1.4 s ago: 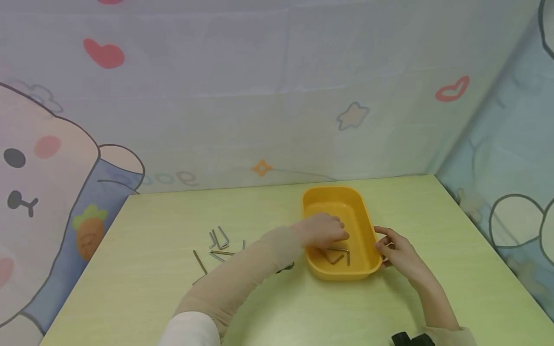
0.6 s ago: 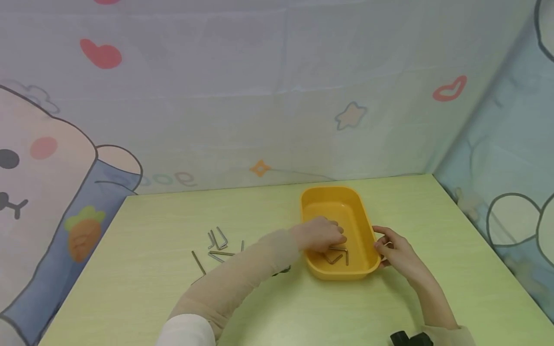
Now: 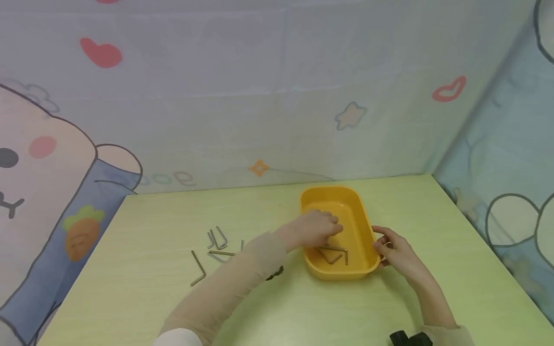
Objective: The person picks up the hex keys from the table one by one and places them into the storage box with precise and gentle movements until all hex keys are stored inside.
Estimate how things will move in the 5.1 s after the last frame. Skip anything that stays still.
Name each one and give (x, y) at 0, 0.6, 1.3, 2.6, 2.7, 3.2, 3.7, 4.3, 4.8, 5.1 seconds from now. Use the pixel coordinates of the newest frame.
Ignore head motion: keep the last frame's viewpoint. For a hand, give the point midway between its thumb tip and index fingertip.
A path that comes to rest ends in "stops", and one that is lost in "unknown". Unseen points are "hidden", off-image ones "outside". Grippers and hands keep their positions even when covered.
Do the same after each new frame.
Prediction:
long silver hex key: (242, 246) (242, 246) (242, 246) (242, 246) (242, 246) (242, 246) (247, 272) (249, 273) hidden hidden
left hand: (327, 230) (321, 229) (295, 227) (253, 245) (250, 245) stops

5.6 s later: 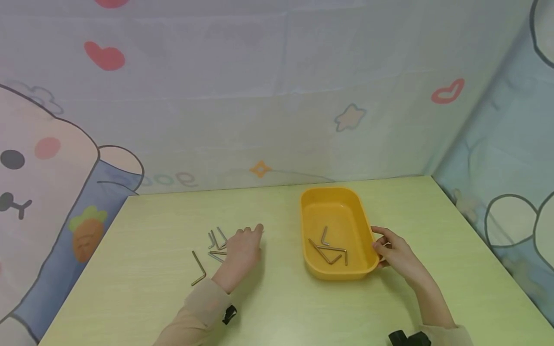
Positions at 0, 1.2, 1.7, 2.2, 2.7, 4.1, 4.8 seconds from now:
long silver hex key: hidden (307, 219) (327, 221) (340, 225) (348, 230) (355, 253) (349, 248)
left hand: (256, 237) (296, 218) (313, 218) (327, 222) (337, 226) (344, 246) (345, 242)

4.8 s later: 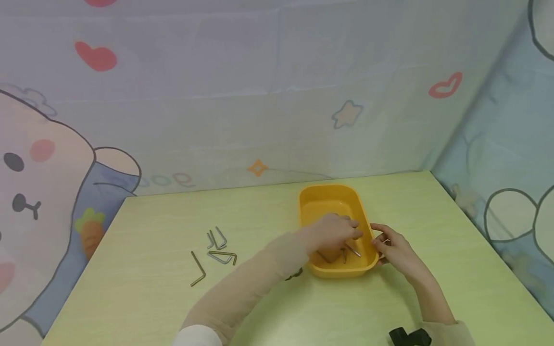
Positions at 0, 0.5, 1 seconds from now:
left hand: (344, 240) (336, 226) unknown

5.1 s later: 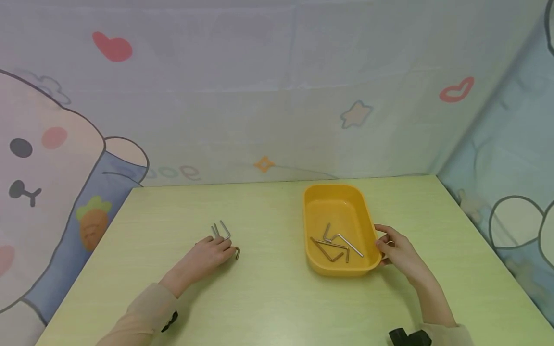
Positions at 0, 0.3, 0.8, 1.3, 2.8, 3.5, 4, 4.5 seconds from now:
medium silver hex key: hidden hidden hidden hidden (327, 227) (333, 216) (331, 219) (328, 222)
left hand: (232, 248) (235, 252) (244, 253) (263, 252) (316, 226) (325, 215) stops

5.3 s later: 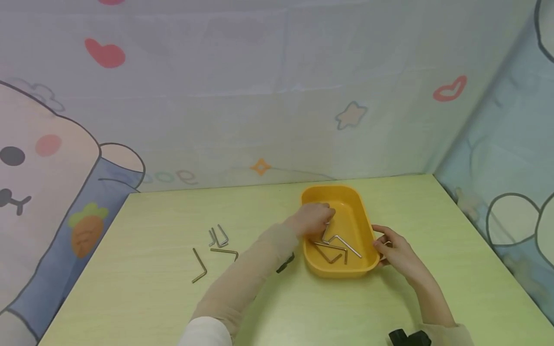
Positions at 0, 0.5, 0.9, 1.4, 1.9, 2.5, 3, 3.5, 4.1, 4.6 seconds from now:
left hand: (323, 219) (323, 214) (315, 211) (296, 209) (276, 217) (260, 230) (247, 241) (238, 245) (229, 246) (228, 246)

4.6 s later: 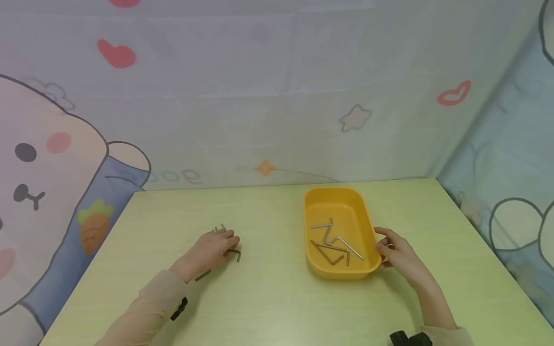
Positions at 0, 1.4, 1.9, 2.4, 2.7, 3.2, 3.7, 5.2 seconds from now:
brass-colored hex key: (232, 251) (237, 250) (243, 251) (252, 247) (258, 244) (278, 237) (295, 231) (340, 220)
left hand: (231, 245) (236, 245) (239, 245) (246, 242) (253, 239) (270, 233) (284, 225) (330, 216)

